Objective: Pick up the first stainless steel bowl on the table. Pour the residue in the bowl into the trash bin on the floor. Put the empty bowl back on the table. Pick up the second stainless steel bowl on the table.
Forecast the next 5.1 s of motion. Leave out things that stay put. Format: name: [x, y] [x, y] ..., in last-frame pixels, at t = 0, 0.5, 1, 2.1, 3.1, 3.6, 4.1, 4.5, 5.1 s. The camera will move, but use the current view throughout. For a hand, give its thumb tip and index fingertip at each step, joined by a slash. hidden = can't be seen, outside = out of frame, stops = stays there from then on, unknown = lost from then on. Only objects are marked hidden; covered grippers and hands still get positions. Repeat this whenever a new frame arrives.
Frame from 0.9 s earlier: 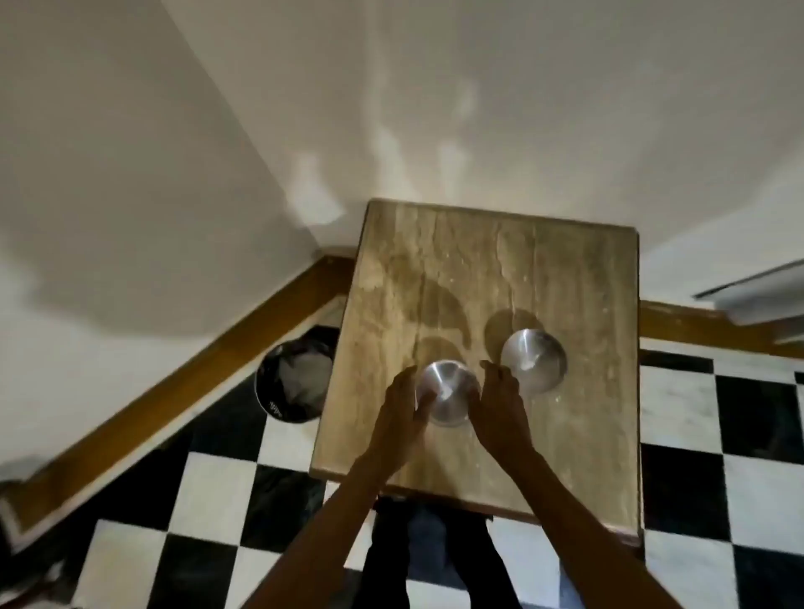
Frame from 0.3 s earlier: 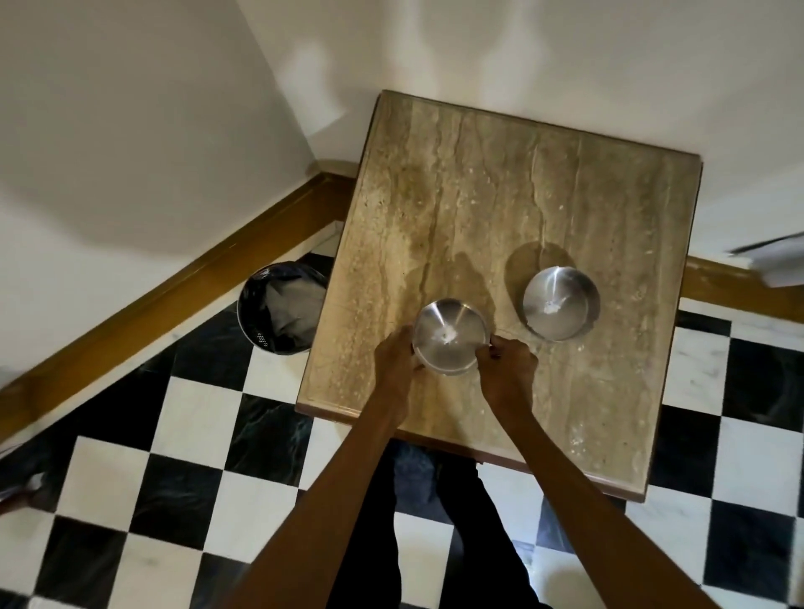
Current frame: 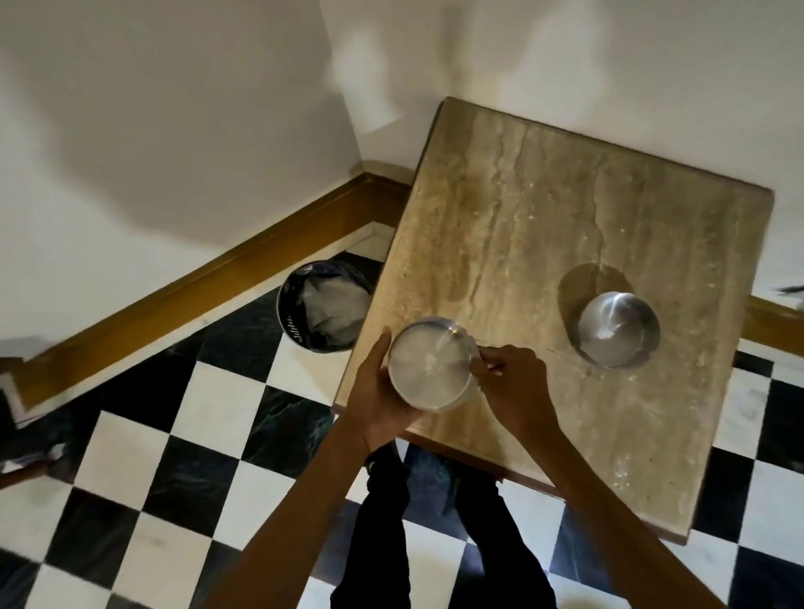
stainless steel bowl: [433, 364] [326, 328] [325, 300] [314, 299] [426, 271] [553, 210] [562, 186] stops
stainless steel bowl: [617, 330] [617, 330] [617, 330] [617, 330] [617, 330] [617, 330] [617, 330] [614, 329] [461, 333]
left hand: [395, 333]/[441, 342] [286, 302]/[334, 305] [336, 315]/[302, 273] [327, 326]/[298, 273] [398, 232]/[413, 247] [532, 182]/[549, 187] [537, 195]/[532, 200] [585, 309]/[582, 310] [418, 307]/[483, 322]
right hand: [474, 359]/[472, 378] [354, 311]/[354, 300] [319, 300]/[323, 278] [299, 346]/[298, 292] [453, 248]/[450, 246] [585, 218]/[586, 205] [631, 244]/[634, 235] [646, 341]/[648, 336] [502, 327]/[487, 311]

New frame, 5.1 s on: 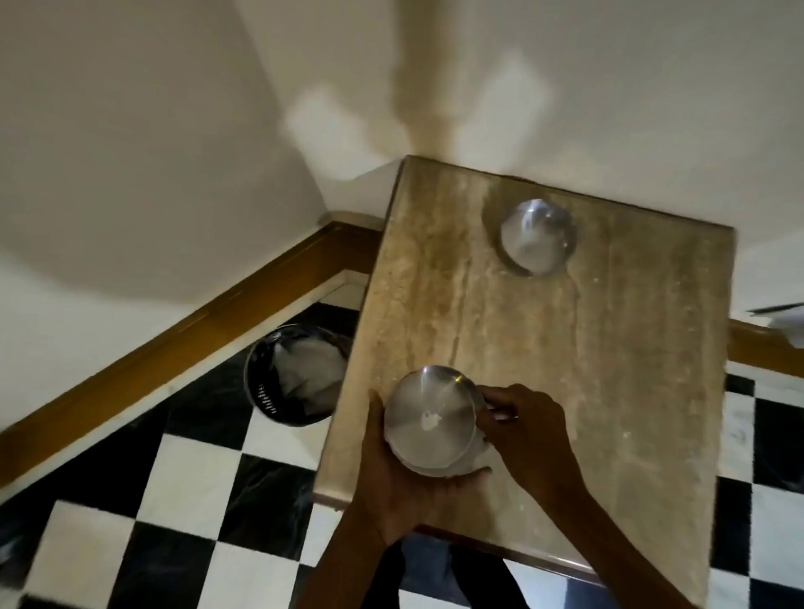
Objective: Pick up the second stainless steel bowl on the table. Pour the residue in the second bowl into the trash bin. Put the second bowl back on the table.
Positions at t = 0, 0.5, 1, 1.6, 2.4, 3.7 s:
stainless steel bowl: [435, 421] [274, 376] [271, 374] [275, 367] [269, 368] [606, 264]
left hand: [386, 395]/[457, 405] [274, 367]/[282, 364] [295, 397]/[259, 344] [298, 392]/[257, 337] [279, 381]/[256, 356] [588, 276]/[568, 270]
right hand: [478, 409]/[461, 396] [300, 366]/[294, 349] [261, 425]/[263, 366] [256, 434]/[255, 371] [269, 385]/[280, 341] [642, 290]/[645, 270]

